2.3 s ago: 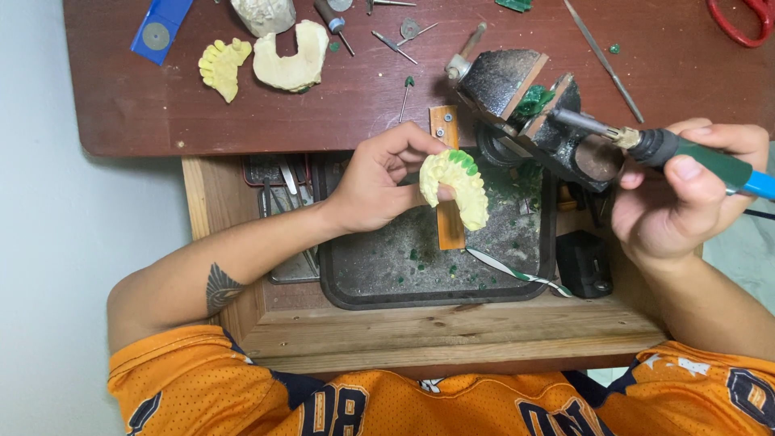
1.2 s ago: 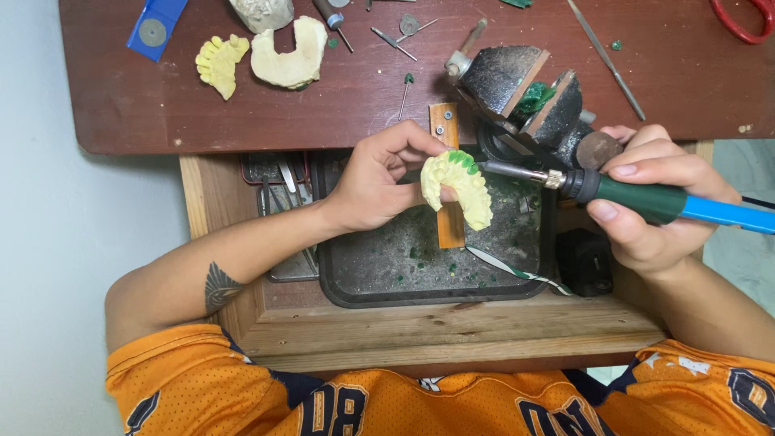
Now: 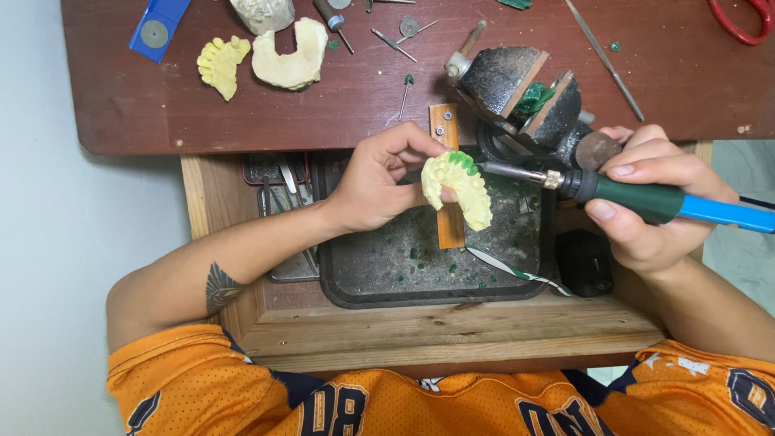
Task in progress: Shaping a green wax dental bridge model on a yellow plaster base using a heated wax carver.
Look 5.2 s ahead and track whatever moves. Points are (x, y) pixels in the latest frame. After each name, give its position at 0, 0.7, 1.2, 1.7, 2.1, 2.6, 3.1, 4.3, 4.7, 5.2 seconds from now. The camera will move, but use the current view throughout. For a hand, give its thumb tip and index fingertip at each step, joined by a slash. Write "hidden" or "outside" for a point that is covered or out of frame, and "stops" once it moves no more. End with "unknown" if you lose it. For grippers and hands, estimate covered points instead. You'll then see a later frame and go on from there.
yellow plaster dental model with green wax teeth: (461, 182) (461, 182) (460, 181) (460, 181) (460, 181) (460, 182) (460, 182) (437, 159) (437, 155) (456, 144)
green and blue heated wax carver: (615, 193) (618, 194) (617, 191) (619, 191) (617, 192) (621, 193) (619, 193) (704, 125) (701, 99) (700, 133)
left hand: (445, 201)/(441, 160) (445, 201)/(441, 160) (445, 201)/(440, 158) (446, 201)/(441, 160) (445, 201)/(441, 160) (445, 201)/(441, 160) (445, 201)/(441, 160) (432, 170)/(455, 127) (428, 162)/(453, 112) (441, 223)/(430, 62)
right hand: (592, 206)/(621, 178) (598, 206)/(625, 177) (595, 204)/(624, 175) (596, 203)/(628, 174) (595, 204)/(625, 176) (598, 203)/(628, 177) (598, 204)/(628, 177) (720, 136)/(730, 98) (705, 121)/(726, 78) (704, 151)/(725, 117)

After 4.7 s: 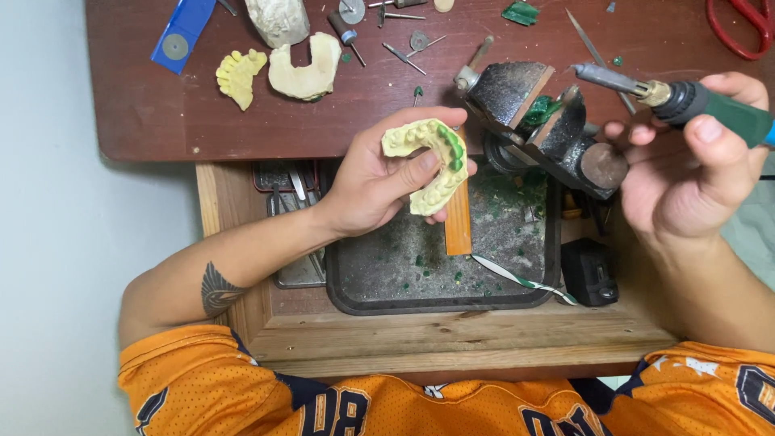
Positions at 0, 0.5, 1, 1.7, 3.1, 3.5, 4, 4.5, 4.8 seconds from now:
yellow plaster dental model with green wax teeth: (444, 156) (463, 146) (464, 149) (467, 175) (469, 169) stops
green and blue heated wax carver: (699, 105) (700, 138) (686, 141) (683, 144) (654, 183) stops
left hand: (436, 162)/(460, 115) (448, 222)/(439, 69) (442, 210)/(447, 85) (442, 238)/(452, 132) (447, 238)/(452, 127) stops
right hand: (703, 125)/(723, 85) (704, 154)/(723, 122) (688, 154)/(707, 125) (680, 153)/(702, 128) (639, 199)/(667, 164) (636, 204)/(659, 169) (630, 203)/(654, 169) (632, 203)/(656, 169) (635, 202)/(661, 166)

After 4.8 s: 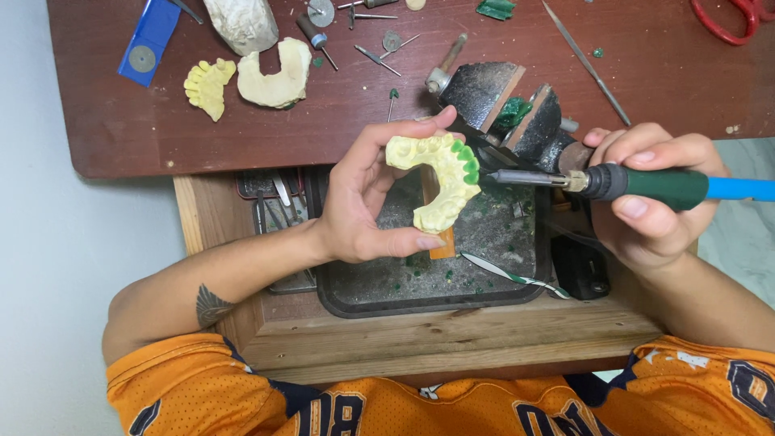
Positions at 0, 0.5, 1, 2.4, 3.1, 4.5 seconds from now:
green and blue heated wax carver: (636, 184) (634, 184) (635, 184) (676, 146) (667, 142) (638, 175)
left hand: (430, 246)/(427, 133) (432, 245)/(428, 132) (432, 245)/(428, 132) (424, 231)/(413, 119) (440, 237)/(433, 131) (442, 237)/(434, 131)
right hand: (622, 202)/(646, 165) (618, 202)/(640, 165) (621, 200)/(643, 166) (685, 155)/(702, 127) (673, 148)/(695, 121) (636, 190)/(663, 153)

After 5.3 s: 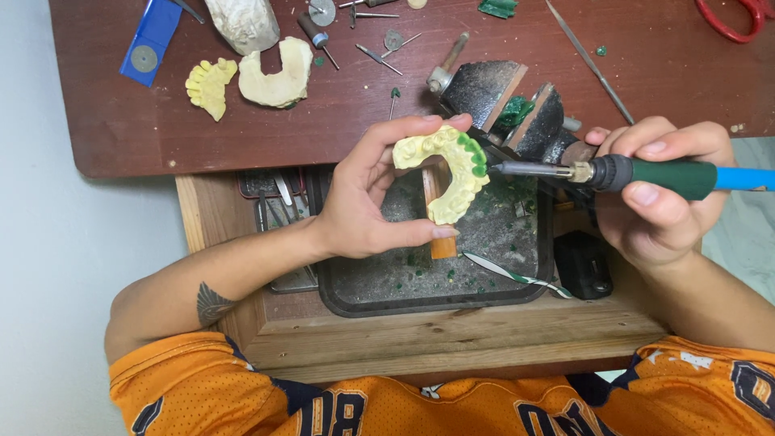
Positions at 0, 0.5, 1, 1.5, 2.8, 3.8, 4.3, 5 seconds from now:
yellow plaster dental model with green wax teeth: (461, 167) (462, 167) (461, 167) (462, 167) (463, 167) (447, 166) (441, 174) (416, 182)
green and blue heated wax carver: (639, 174) (641, 172) (638, 174) (640, 171) (640, 172) (656, 160) stops
left hand: (442, 237)/(434, 130) (441, 239)/(435, 128) (442, 236)/(434, 128) (442, 237)/(434, 126) (441, 238)/(435, 126) (419, 230)/(423, 122) (424, 232)/(420, 134) (433, 225)/(417, 135)
right hand: (636, 186)/(663, 153) (640, 186)/(665, 151) (636, 186)/(663, 150) (635, 186)/(661, 147) (636, 186)/(663, 147) (661, 182)/(675, 138) stops

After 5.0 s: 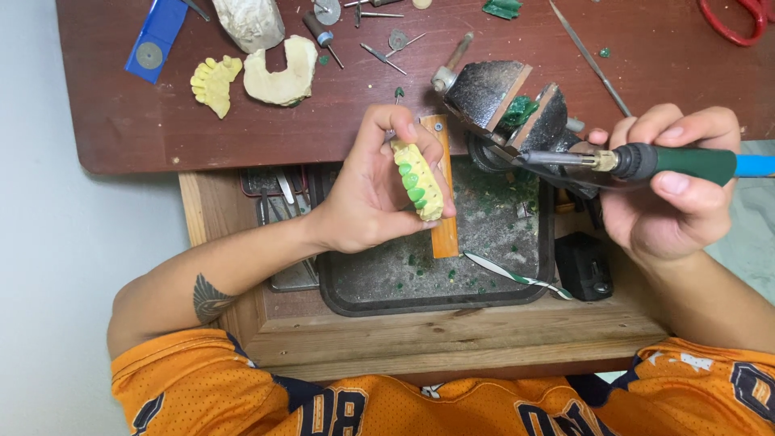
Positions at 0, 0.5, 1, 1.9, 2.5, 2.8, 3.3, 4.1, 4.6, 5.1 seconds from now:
yellow plaster dental model with green wax teeth: (418, 180) (439, 167) (431, 151) (450, 174) (431, 164) (446, 147) (447, 163) (452, 166) stops
green and blue heated wax carver: (661, 163) (661, 163) (666, 159) (664, 161) (663, 163) (672, 152) (674, 144) (672, 142) (672, 155) (627, 190)
left hand: (435, 224)/(420, 134) (434, 225)/(436, 125) (441, 227)/(429, 136) (430, 219)/(408, 197) (416, 186)/(440, 141) (428, 198)/(421, 145) (445, 219)/(448, 110) (444, 225)/(448, 113) (445, 226)/(446, 122) (446, 227)/(448, 122)
right hand: (668, 179)/(681, 141) (667, 179)/(677, 140) (671, 175)/(683, 137) (671, 176)/(682, 138) (670, 179)/(680, 142) (679, 169)/(695, 133) (680, 156)/(705, 122) (680, 152)/(703, 120) (674, 172)/(694, 136) (613, 214)/(643, 175)

